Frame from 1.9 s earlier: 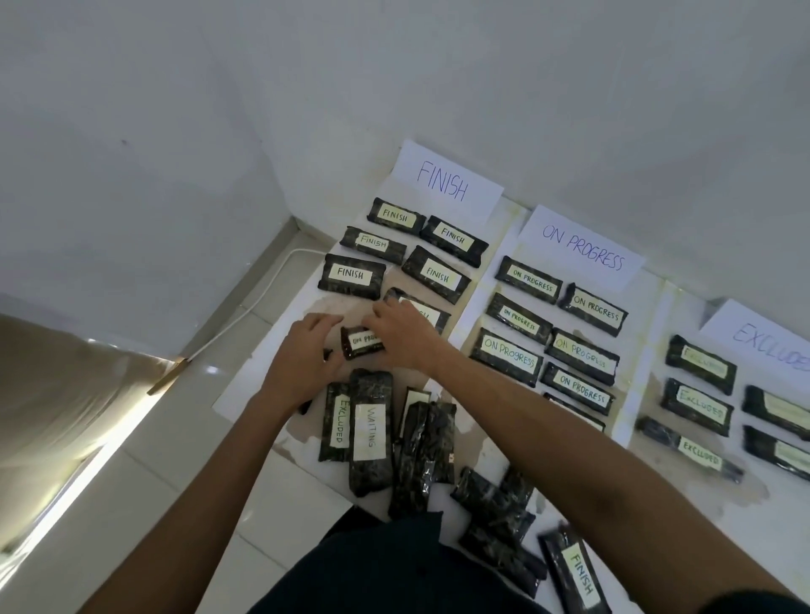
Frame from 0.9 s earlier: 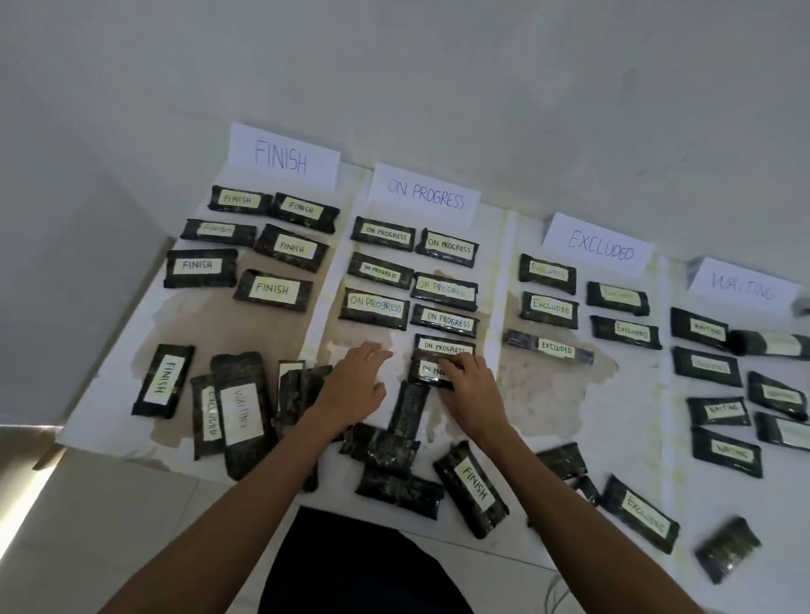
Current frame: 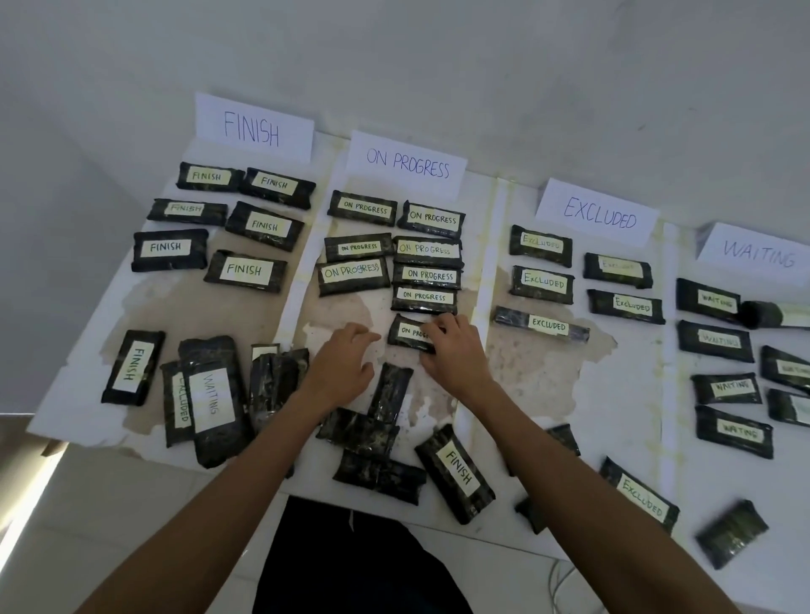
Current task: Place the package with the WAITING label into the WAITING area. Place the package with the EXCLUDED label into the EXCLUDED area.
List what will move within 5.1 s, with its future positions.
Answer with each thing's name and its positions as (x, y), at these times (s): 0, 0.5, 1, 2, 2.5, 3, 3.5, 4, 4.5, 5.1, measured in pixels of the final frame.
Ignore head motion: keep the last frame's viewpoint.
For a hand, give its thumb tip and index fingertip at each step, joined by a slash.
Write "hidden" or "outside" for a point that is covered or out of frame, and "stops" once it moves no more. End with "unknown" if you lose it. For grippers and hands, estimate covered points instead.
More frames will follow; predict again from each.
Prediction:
flat black WAITING package: (390, 394) (381, 410) (400, 405) (448, 415) (581, 442) (732, 470) outside outside outside outside
wide black ON PROGRESS package: (358, 433) (358, 433) (359, 367) (376, 383) stops
small black EXCLUDED package: (732, 533) (732, 533) (732, 533) (732, 533) (732, 533) (732, 533) (732, 533) (750, 531) (800, 529) (727, 473)
left hand: (368, 362)/(375, 333) (349, 396)/(356, 363) (347, 409)/(355, 378) (424, 411)/(427, 405) (520, 434)/(528, 389) (666, 465)/(680, 429) (760, 474)/(770, 446) (763, 567)/(746, 503) (791, 515)/outside (722, 472)/(705, 448)
right hand: (430, 360)/(430, 335) (413, 394)/(394, 384) (428, 402)/(422, 403) (462, 448)/(466, 398) (594, 478)/(601, 429) (769, 512)/(762, 462) outside outside outside (726, 486)/(728, 456)

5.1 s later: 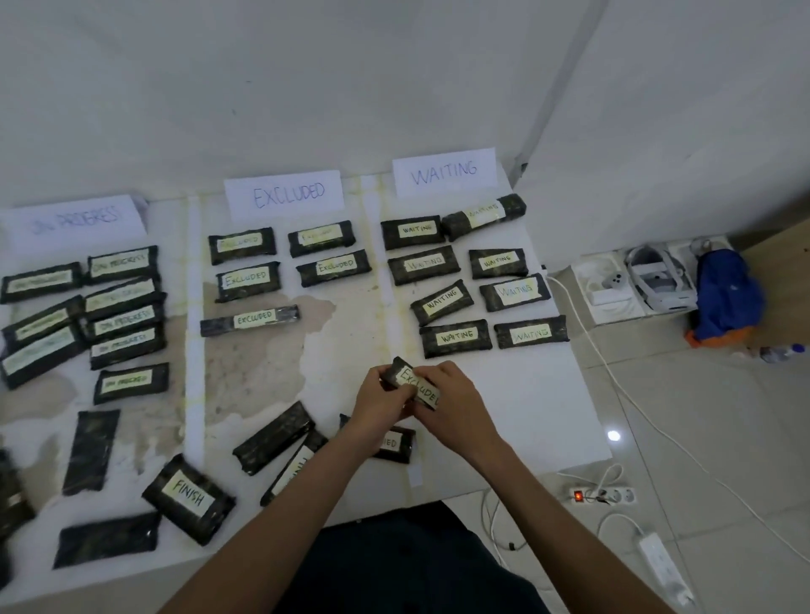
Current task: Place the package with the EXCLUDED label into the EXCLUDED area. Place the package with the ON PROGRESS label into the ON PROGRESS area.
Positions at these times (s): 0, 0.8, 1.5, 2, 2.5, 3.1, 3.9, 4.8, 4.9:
small black EXCLUDED package: (415, 385) (332, 294) stops
black EXCLUDED package: (382, 439) (382, 439) (369, 436) (345, 362) (332, 330) stops
slim black ON PROGRESS package: (273, 437) (273, 437) (273, 437) (273, 437) (274, 438) (266, 425) (149, 445) (41, 386) (41, 385)
left hand: (411, 386)/(402, 370) (303, 340)/(300, 317) (315, 419)/(321, 388) (284, 394)/(287, 362) (268, 414)/(270, 384) (237, 440)/(247, 416) (171, 466)/(172, 442) (9, 428)/(11, 400) (12, 425)/(11, 396)
right hand: (411, 398)/(415, 369) (340, 309)/(332, 289) (365, 453)/(360, 406) (352, 382)/(340, 348) (333, 364)/(313, 336) (289, 415)/(278, 405) (147, 469)/(154, 425) (55, 403)/(48, 385) (61, 400)/(52, 386)

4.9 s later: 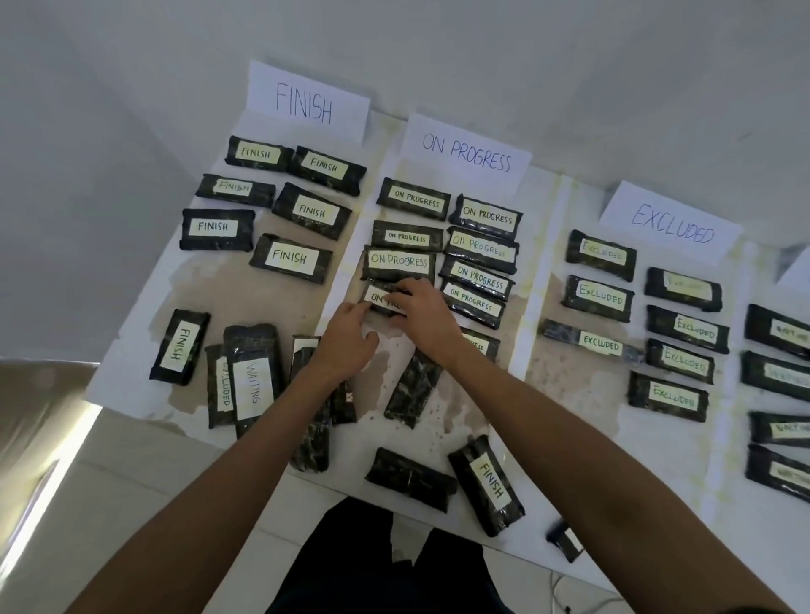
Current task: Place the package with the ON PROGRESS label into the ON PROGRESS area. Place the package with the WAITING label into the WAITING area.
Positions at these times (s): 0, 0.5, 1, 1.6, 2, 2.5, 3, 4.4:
wide black ON PROGRESS package: (413, 387) (407, 397) (427, 383) (441, 381) (454, 378) stops
wide black FINISH package: (486, 485) (486, 485) (486, 485) (486, 485) (486, 485) (484, 489) (463, 438) (281, 297)
left hand: (371, 331)/(367, 300) (374, 380)/(381, 350) (389, 401)/(395, 374) (411, 368)/(413, 357) (422, 385)/(430, 365) (425, 416)/(432, 387) (407, 438)/(412, 405) (249, 365)/(242, 330)
right hand: (399, 323)/(395, 306) (421, 396)/(395, 383) (426, 392)/(426, 381) (439, 405)/(446, 357) (460, 400)/(457, 357) (462, 459)/(477, 408) (461, 468)/(461, 407) (258, 334)/(255, 311)

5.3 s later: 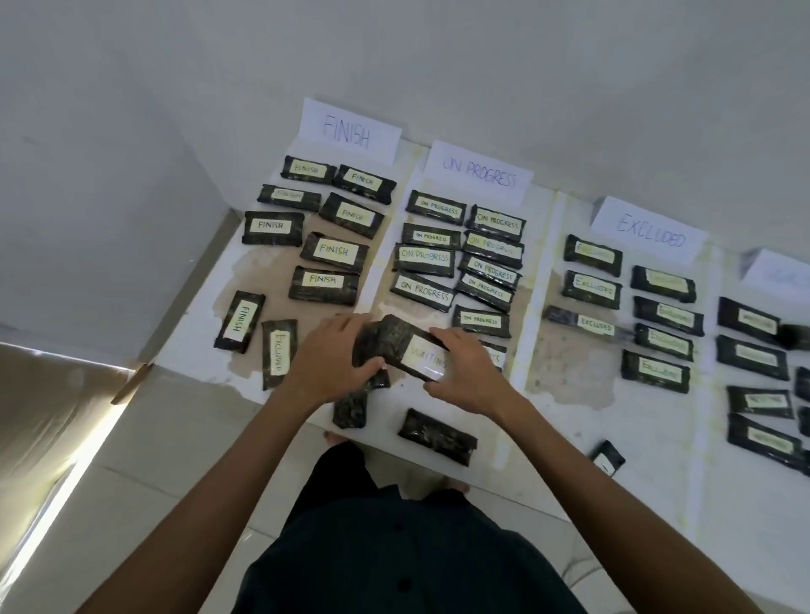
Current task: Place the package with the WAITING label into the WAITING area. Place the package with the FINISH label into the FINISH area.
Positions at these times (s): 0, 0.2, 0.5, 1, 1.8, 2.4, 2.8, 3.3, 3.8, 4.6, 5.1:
large thick black WAITING package: (411, 351) (483, 382) (577, 410) (714, 456) (748, 476) (758, 477) stops
slim black FINISH package: (605, 461) (605, 461) (605, 461) (605, 461) (605, 461) (603, 479) (605, 456) (556, 405) (456, 349) (245, 258) (246, 269)
left hand: (384, 357)/(369, 313) (438, 380)/(433, 334) (521, 400)/(526, 363) (638, 436)/(648, 404) (649, 448)/(662, 430) (605, 479)/(605, 432) (592, 438)/(589, 422) (549, 398)/(541, 382) (439, 354)/(419, 329) (245, 315)/(228, 293) (225, 312)/(209, 289)
right hand: (422, 384)/(431, 327) (490, 409)/(494, 354) (590, 442)/(593, 386) (741, 494)/(737, 440) (788, 514)/(770, 463) (619, 487)/(618, 458) (603, 474)/(613, 449) (560, 434)/(565, 396) (463, 373)/(462, 336) (253, 272)/(248, 246) (258, 279)/(252, 257)

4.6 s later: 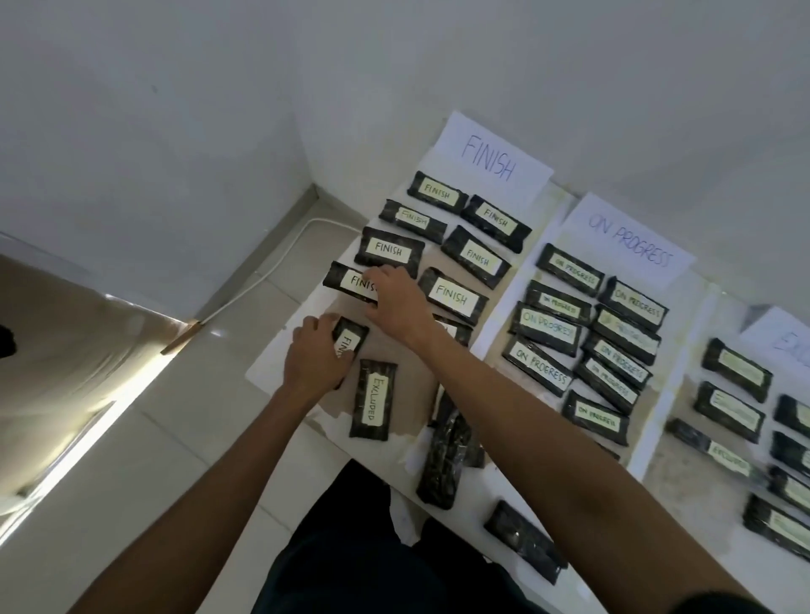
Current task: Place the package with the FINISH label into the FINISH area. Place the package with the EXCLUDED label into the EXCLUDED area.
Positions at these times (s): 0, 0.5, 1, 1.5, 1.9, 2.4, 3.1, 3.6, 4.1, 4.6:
short black FINISH package: (342, 346) (331, 348) (334, 331) stops
wide flat black EXCLUDED package: (373, 399) (373, 399) (369, 396) (370, 393) (380, 398) (484, 459) (674, 490) (682, 490) stops
glossy black WAITING package: (525, 541) (525, 541) (525, 541) (525, 541) (525, 541) (525, 541) (525, 541) (525, 541) (530, 550) (563, 561)
left hand: (350, 351)/(334, 319) (329, 342)/(315, 309) (334, 333)/(309, 313) (337, 403)/(335, 375) (351, 422)/(349, 388) (449, 462)/(452, 415) (622, 530)/(636, 493) (601, 541)/(622, 513) (498, 550)/(517, 515) (525, 528)/(531, 518)
right hand: (370, 307)/(369, 275) (374, 317)/(372, 290) (348, 419)/(378, 366) (335, 420)/(383, 376) (379, 447)/(393, 398) (495, 504)/(498, 440) (686, 533)/(692, 483) (677, 533)/(678, 487) (543, 585)/(536, 536) (579, 563)/(573, 533)

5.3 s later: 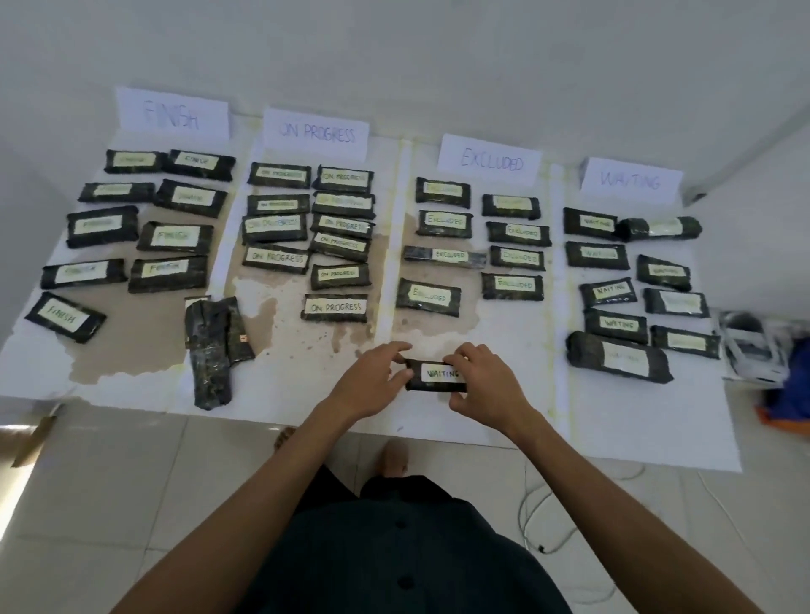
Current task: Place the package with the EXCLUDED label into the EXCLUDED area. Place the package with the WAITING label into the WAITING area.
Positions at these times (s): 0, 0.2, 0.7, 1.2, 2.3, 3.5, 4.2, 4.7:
glossy black WAITING package: (439, 375) (504, 386) (642, 399) (665, 410) stops
long thick black EXCLUDED package: (209, 353) (209, 353) (209, 353) hidden (207, 351) (255, 337) (459, 335) (488, 324)
left hand: (410, 366)/(411, 341) (467, 379)/(472, 351) (576, 403)/(592, 384) (589, 406)/(607, 389) (247, 359)/(241, 324) (249, 353)/(246, 338) (386, 344)/(383, 314) (429, 340)/(430, 308)
right hand: (455, 399)/(449, 365) (521, 414)/(516, 378) (664, 435)/(656, 401) (663, 427)/(662, 397) (276, 364)/(272, 334) (238, 363)/(255, 325) (475, 361)/(471, 326) (511, 342)/(500, 318)

